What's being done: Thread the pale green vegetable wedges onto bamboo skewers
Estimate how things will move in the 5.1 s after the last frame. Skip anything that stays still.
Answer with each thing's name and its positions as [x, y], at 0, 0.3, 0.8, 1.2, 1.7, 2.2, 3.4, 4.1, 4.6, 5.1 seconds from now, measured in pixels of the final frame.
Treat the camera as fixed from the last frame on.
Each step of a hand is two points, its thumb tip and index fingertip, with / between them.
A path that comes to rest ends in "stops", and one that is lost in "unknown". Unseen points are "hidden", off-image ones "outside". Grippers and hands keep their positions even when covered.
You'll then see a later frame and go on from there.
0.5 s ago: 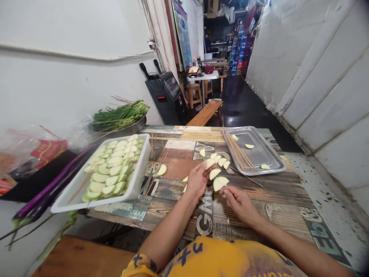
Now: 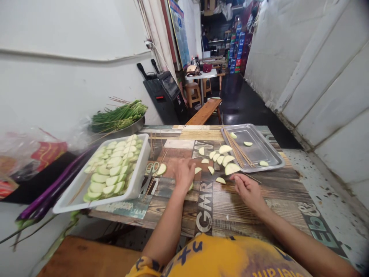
bamboo skewer: [229, 164] [228, 165] [224, 169] [233, 161] [228, 165] [227, 166] [209, 175] stops
large pale green wedge: [232, 168] [230, 170] [226, 173] [235, 167] [231, 170] [230, 171] [216, 186] stops
pale green wedge: [228, 160] [226, 161] [221, 164] [231, 157] [227, 161] [226, 161] [210, 177] stops
pale green wedge: [225, 148] [223, 150] [216, 154] [229, 148] [223, 151] [223, 151] [203, 168] stops
small pale green wedge: [211, 170] [211, 170] [211, 170] [211, 170] [212, 172] [192, 154] stops
left hand: [196, 164]/[195, 161] [199, 171]/[199, 170] [204, 168]/[206, 167] [198, 165]/[201, 160] [214, 175]/[215, 170] [191, 156]/[191, 152] [192, 157]/[193, 155] stops
right hand: [234, 177]/[230, 181] [234, 178]/[229, 182] [230, 182]/[227, 186] [237, 175]/[232, 178] [234, 178]/[230, 182] [233, 179]/[229, 183] [223, 194]/[218, 198] stops

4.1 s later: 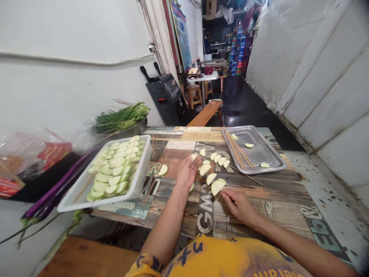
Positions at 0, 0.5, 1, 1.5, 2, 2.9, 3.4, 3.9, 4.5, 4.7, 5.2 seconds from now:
small pale green wedge: [194, 157] [194, 157] [194, 158] [195, 158] [197, 158] [198, 159] [196, 159] [200, 159] stops
left hand: [192, 157]/[194, 156] [192, 158]/[194, 156] [192, 158]/[194, 157] [193, 157]/[195, 157] [197, 157]/[197, 158] [197, 158]/[197, 157] [194, 157]/[195, 158] [199, 158]/[198, 158] [200, 159]/[200, 160] stops

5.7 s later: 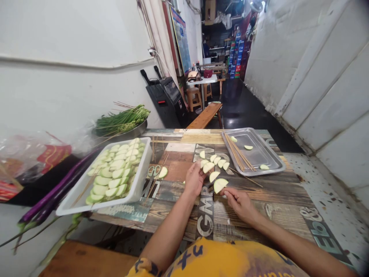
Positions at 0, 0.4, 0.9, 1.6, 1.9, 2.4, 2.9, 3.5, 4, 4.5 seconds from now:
left hand: [201, 161]/[204, 161] [205, 163]/[210, 163] [206, 164]/[213, 164] [200, 161]/[205, 160] [202, 162]/[206, 161] [204, 162]/[209, 161] [204, 161]/[207, 159] [202, 161]/[204, 159] stops

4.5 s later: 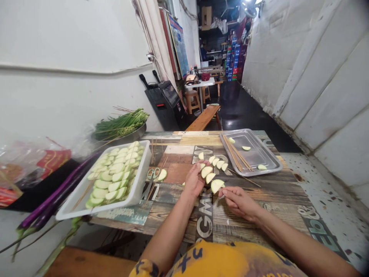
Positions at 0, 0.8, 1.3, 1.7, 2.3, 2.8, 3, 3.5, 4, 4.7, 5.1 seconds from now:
left hand: [201, 163]/[203, 161] [212, 169]/[207, 162] [212, 168]/[213, 166] [211, 168]/[215, 168] [210, 167]/[214, 167] [210, 167]/[214, 167] [210, 167]/[215, 168] [218, 173]/[223, 175] [203, 162]/[214, 165] [205, 164]/[210, 162] [202, 163]/[207, 165]

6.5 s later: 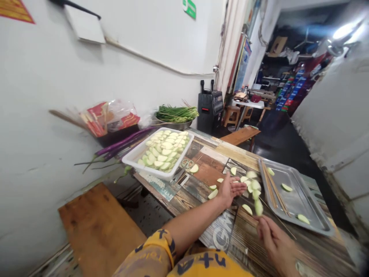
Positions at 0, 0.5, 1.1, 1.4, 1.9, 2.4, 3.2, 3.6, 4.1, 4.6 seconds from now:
bamboo skewer: [256, 195] [199, 162] [166, 139] hidden hidden hidden hidden hidden hidden hidden
large pale green wedge: [258, 207] [209, 164] [171, 137] hidden hidden hidden hidden hidden hidden hidden
pale green wedge: [256, 195] [201, 162] [167, 138] hidden hidden hidden hidden hidden hidden hidden
pale green wedge: [255, 185] [193, 161] hidden hidden hidden hidden hidden hidden hidden hidden
small pale green wedge: [251, 175] [185, 161] hidden hidden hidden hidden hidden hidden hidden hidden
small pale green wedge: hidden hidden hidden hidden [237, 182] [241, 183] [249, 186] [257, 195] [245, 186] [237, 177]
bamboo skewer: hidden hidden hidden hidden hidden [277, 190] [264, 207] [265, 218] [263, 206] [253, 203]
left hand: [229, 172]/[240, 179] [234, 179]/[240, 185] [236, 183]/[242, 187] [230, 177]/[235, 179] [217, 169]/[220, 167] [238, 190]/[241, 186] [249, 190]/[247, 186] [256, 196]/[254, 191] [246, 187]/[245, 183] [235, 176]/[236, 175]
right hand: [258, 221]/[253, 219] [216, 168]/[214, 169] [175, 138]/[169, 133] [230, 155]/[228, 153] [287, 202]/[287, 202] [286, 201]/[286, 201] [270, 216]/[264, 216] [268, 225]/[263, 226] [268, 218]/[260, 206] [264, 222]/[255, 209]

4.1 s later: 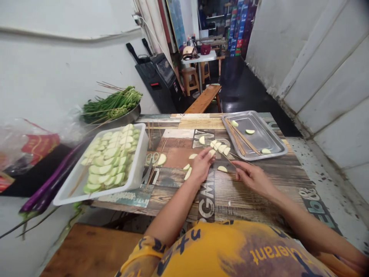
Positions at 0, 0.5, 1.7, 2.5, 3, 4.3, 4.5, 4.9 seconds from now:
small pale green wedge: [212, 153] [202, 147] [210, 147] [208, 150] [213, 153] [231, 163] [227, 170] [226, 168]
thin pale green wedge: [193, 156] [193, 156] [193, 156] [193, 156] [193, 156] [207, 150] [200, 147] [202, 148]
bamboo skewer: [232, 162] [223, 164] [227, 166] [228, 176] [230, 179] [236, 170] [221, 166] [221, 165]
left hand: [214, 152]/[213, 148] [202, 147]/[202, 146] [209, 149]/[208, 146] [206, 149]/[208, 147] [211, 151]/[212, 151] [209, 151]/[206, 150] [200, 147]/[200, 146] [201, 148]/[201, 147]
right hand: [237, 170]/[230, 162] [235, 176]/[226, 168] [237, 176]/[228, 169] [227, 175]/[223, 180] [226, 174]/[222, 179] [236, 170]/[232, 174] [232, 175]/[228, 180] [231, 174]/[226, 178]

